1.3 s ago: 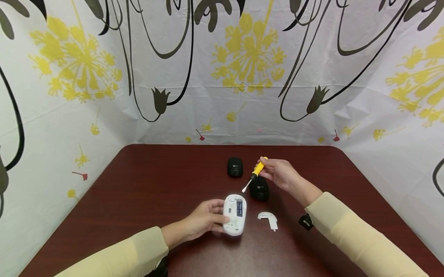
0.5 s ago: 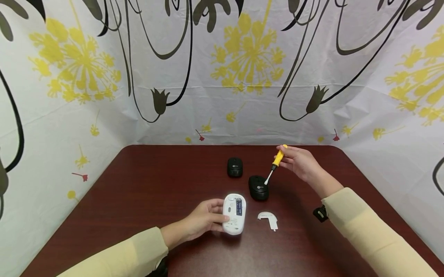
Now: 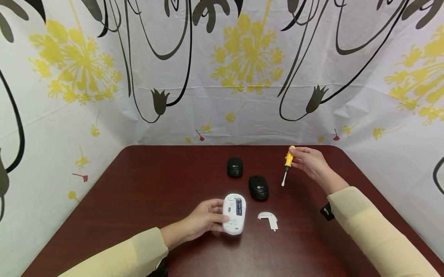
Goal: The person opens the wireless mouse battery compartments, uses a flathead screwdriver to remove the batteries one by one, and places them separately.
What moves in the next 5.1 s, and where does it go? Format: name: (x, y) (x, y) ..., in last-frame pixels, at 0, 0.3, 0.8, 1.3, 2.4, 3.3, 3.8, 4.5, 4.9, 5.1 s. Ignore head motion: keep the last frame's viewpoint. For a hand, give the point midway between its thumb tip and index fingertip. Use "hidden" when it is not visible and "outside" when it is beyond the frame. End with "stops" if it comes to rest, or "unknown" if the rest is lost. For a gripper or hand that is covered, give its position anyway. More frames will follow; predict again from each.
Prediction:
yellow-handled flathead screwdriver: (288, 164) (292, 168) (293, 171) (291, 176) (288, 179) stops
right hand: (294, 149) (296, 153) (297, 160) (296, 165) (292, 171) (292, 172) (294, 171) (287, 161) (270, 164) (261, 171)

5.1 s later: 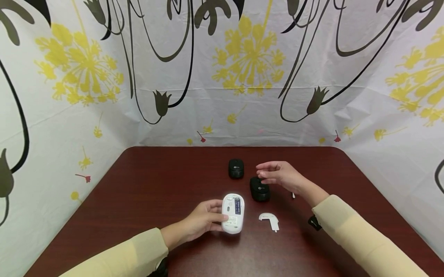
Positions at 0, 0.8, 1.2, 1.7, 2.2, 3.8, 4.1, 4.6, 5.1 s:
blue AA battery: (237, 206) (240, 209) (240, 211) (241, 212) (240, 209) (280, 198) (284, 205) (285, 212) (284, 212)
right hand: (262, 172) (245, 201) (244, 206) (244, 208) (245, 202) (281, 192) (285, 199) (287, 206) (286, 209)

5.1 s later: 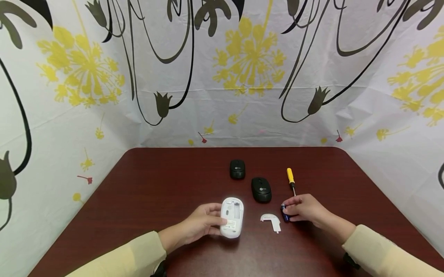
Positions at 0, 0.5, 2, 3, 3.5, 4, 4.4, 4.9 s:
white wireless mouse: (232, 218) (225, 208) (150, 176) (140, 183) stops
left hand: (232, 216) (225, 206) (148, 175) (137, 181) stops

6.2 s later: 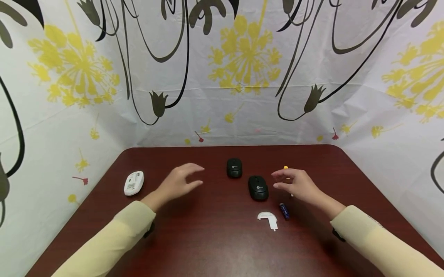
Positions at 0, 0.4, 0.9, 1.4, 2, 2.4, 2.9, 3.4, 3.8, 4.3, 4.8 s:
black wireless mouse: (258, 188) (258, 188) (258, 188) (258, 188) (259, 189) (259, 188) (259, 188) (259, 184) (256, 179) (250, 180) (246, 185)
left hand: (207, 176) (233, 185) (249, 190) (254, 191) (256, 190) (257, 190) (258, 188) (257, 182) (253, 180) (248, 177) (244, 179)
right hand: (277, 181) (272, 187) (271, 192) (271, 193) (270, 192) (270, 192) (269, 189) (270, 184) (267, 178) (262, 178) (257, 179)

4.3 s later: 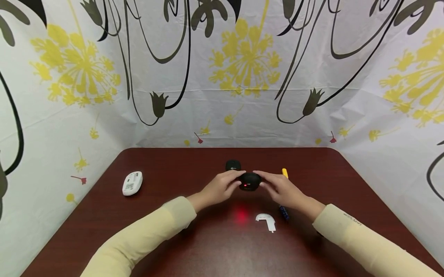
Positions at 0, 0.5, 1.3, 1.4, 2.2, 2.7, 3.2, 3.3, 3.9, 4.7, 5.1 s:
black wireless mouse: (250, 182) (245, 186) (240, 195) (240, 196) (236, 204) (234, 206) (234, 207) (234, 207) (235, 210) stops
black battery cover: hidden hidden (243, 183) (243, 184) (239, 192) (238, 194) (238, 195) (238, 195) (239, 197) stops
left hand: (248, 178) (243, 180) (237, 187) (237, 189) (236, 199) (235, 200) (236, 201) (236, 201) (237, 204) stops
right hand: (261, 179) (256, 180) (251, 186) (251, 188) (247, 196) (245, 198) (243, 190) (242, 192) (240, 198) stops

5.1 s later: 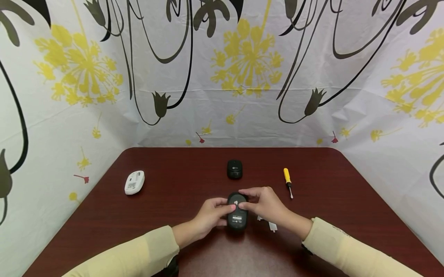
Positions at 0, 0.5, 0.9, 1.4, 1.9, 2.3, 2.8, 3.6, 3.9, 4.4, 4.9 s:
black battery cover: (241, 198) (241, 198) (240, 195) (239, 191) (245, 180) (251, 177) (252, 181) (250, 191) stops
right hand: (242, 199) (242, 200) (242, 197) (243, 190) (251, 178) (257, 174) (260, 178) (258, 188) stops

